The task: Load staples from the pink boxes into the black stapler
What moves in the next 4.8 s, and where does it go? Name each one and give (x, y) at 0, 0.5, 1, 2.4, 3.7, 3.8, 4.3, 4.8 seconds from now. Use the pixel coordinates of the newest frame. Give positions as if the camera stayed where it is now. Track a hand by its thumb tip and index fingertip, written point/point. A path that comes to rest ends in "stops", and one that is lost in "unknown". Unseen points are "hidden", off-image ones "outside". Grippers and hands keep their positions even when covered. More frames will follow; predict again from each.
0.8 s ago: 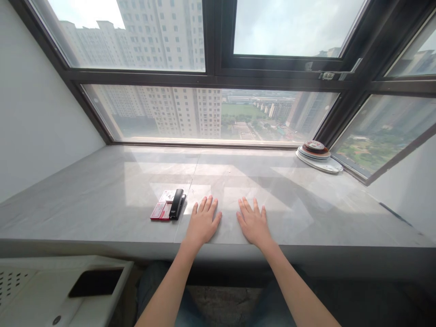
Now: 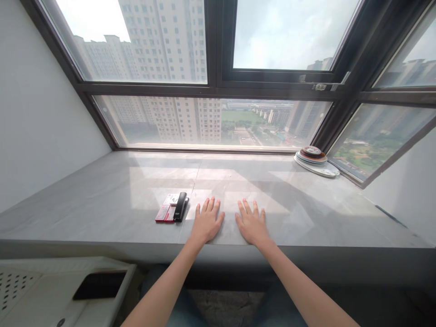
black stapler: (181, 207) (181, 207) (181, 207) (179, 208) (237, 201) stops
pink staple box: (170, 214) (170, 214) (170, 214) (170, 214) (170, 214) (174, 213) (230, 219) (232, 217)
left hand: (223, 213)/(221, 201) (223, 214)/(221, 201) (223, 218)/(221, 204) (220, 223)/(223, 212) (187, 213)/(181, 203) (181, 218)/(176, 209) (229, 223)/(231, 208) (227, 222)/(228, 207)

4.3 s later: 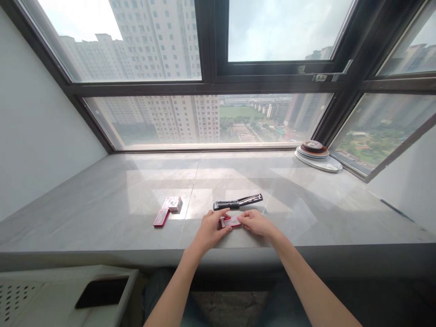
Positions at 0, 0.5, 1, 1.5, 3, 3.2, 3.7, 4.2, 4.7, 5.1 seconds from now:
black stapler: (238, 203) (238, 203) (238, 203) (238, 203) (232, 210) (228, 209) (249, 207) (240, 213) stops
pink staple box: (231, 221) (232, 220) (241, 219) (238, 222) (236, 221) (236, 221) (243, 221) (232, 222) stops
pink staple box: (161, 217) (161, 217) (161, 217) (161, 217) (161, 217) (161, 217) (161, 217) (161, 217) (166, 221) (215, 220)
left hand: (230, 227)/(231, 212) (228, 226)/(228, 211) (226, 223)/(225, 209) (218, 210)/(216, 204) (223, 218)/(222, 211) (223, 218)/(222, 211) (229, 231)/(250, 225) (233, 230)/(237, 213) (174, 222)/(163, 213) (217, 229)/(214, 214)
right hand: (238, 216)/(242, 224) (236, 219)/(236, 221) (249, 220)/(248, 217) (238, 225)/(236, 220) (240, 203)/(238, 198) (230, 210)/(230, 207) (245, 203)/(248, 201) (242, 209)/(240, 206) (246, 210)/(245, 207) (242, 211)/(241, 211)

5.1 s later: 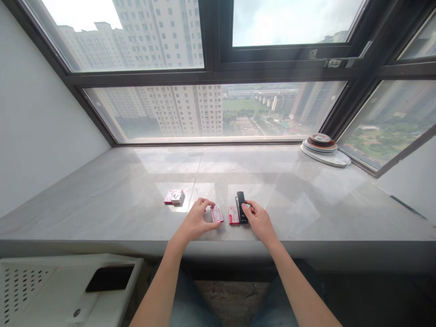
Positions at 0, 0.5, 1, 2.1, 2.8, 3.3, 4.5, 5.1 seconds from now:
black stapler: (242, 207) (242, 207) (241, 207) (242, 206) (240, 206) (293, 199) (307, 197) (307, 197)
pink staple box: (234, 215) (234, 215) (234, 215) (234, 215) (233, 219) (288, 212) (299, 207) (299, 207)
pink staple box: (217, 213) (233, 212) (233, 212) (233, 212) (232, 216) (288, 208) (299, 203) (299, 203)
pink staple box: (168, 197) (168, 197) (173, 207) (233, 208) (232, 211) (287, 204) (300, 199) (300, 199)
small white patterned box: (177, 197) (177, 197) (177, 197) (181, 196) (230, 196) (281, 190) (292, 189) (292, 189)
left hand: (218, 222)/(216, 207) (216, 203)/(217, 189) (175, 215)/(171, 203) (181, 191)/(179, 192) (232, 195)/(232, 195) (277, 191)/(274, 188) (223, 207)/(220, 194) (227, 198)/(221, 186)
right hand: (245, 205)/(244, 205) (245, 205)/(244, 204) (245, 205)/(244, 205) (238, 224)/(241, 205) (235, 225)/(235, 209) (291, 218)/(287, 209) (244, 206)/(249, 192) unknown

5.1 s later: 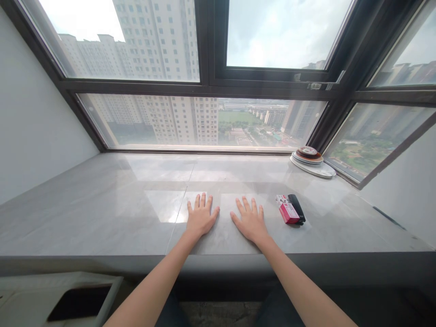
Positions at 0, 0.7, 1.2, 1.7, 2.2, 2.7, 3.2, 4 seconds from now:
black stapler: (297, 208) (297, 208) (297, 208) (297, 208) (297, 208) (297, 208) (294, 201) (220, 208)
pink staple box: (290, 210) (290, 210) (290, 210) (290, 210) (290, 210) (290, 210) (290, 210) (209, 212)
small white patterned box: (282, 200) (282, 200) (282, 200) (282, 200) (282, 200) (282, 200) (282, 200) (212, 199)
left hand: (218, 208)/(212, 196) (218, 207)/(212, 195) (218, 221)/(214, 205) unknown

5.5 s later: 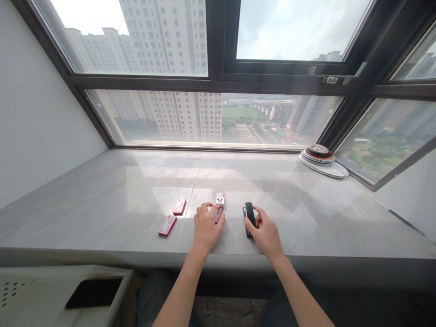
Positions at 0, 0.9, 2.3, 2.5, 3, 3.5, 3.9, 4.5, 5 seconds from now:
black stapler: (249, 219) (240, 216) (246, 215) (247, 221) (247, 221) (250, 202) (239, 214) (246, 210) (243, 212)
pink staple box: (219, 215) (233, 233) (224, 233) (224, 234) (234, 233) stops
strip of silver staples: hidden hidden hidden hidden (232, 214) (251, 207) (247, 206) hidden hidden
left hand: (221, 215)/(221, 207) (223, 240)/(224, 224) (223, 239)/(224, 228) (222, 240)/(222, 230) (224, 225)/(223, 221) (231, 209)/(233, 211) (220, 214)/(223, 214) (221, 221)/(225, 217) (219, 221)/(223, 215)
right hand: (249, 219)/(253, 211) (264, 205)/(255, 206) (221, 218)/(221, 221) (224, 224)/(223, 226) (235, 211)/(235, 213) (255, 205)/(254, 208) (251, 202)/(250, 205) (224, 214)/(223, 216) (228, 215)/(226, 217)

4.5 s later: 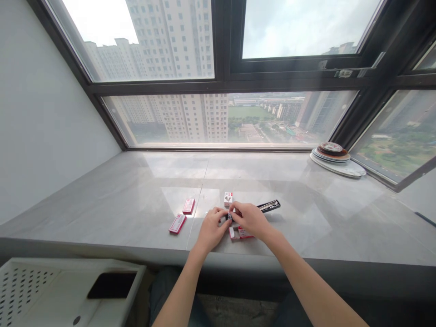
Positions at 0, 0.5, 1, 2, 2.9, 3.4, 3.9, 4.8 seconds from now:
black stapler: (255, 210) (253, 211) (251, 212) (243, 210) (243, 214) (250, 215) (198, 213) (191, 209)
pink staple box: (241, 233) (241, 233) (240, 232) (245, 234) (188, 222) hidden hidden (180, 217)
pink staple box: (189, 206) (189, 206) (189, 206) (189, 206) (189, 208) hidden hidden (178, 201)
small white patterned box: (229, 199) (229, 199) (229, 199) (229, 199) (229, 199) (228, 198) (192, 203) (185, 200)
left hand: (230, 220)/(233, 216) (228, 220)/(232, 214) (230, 239)/(232, 230) (243, 227)/(239, 219) (193, 220)/(191, 212) (232, 210)/(232, 197) (191, 214)/(196, 204) (219, 216)/(222, 206)
right hand: (233, 213)/(232, 215) (237, 214)/(235, 216) (244, 232)/(242, 229) (242, 210)/(244, 206) (245, 214)/(246, 211) (248, 209)/(247, 216) (197, 212)/(194, 210) (248, 214)/(245, 201)

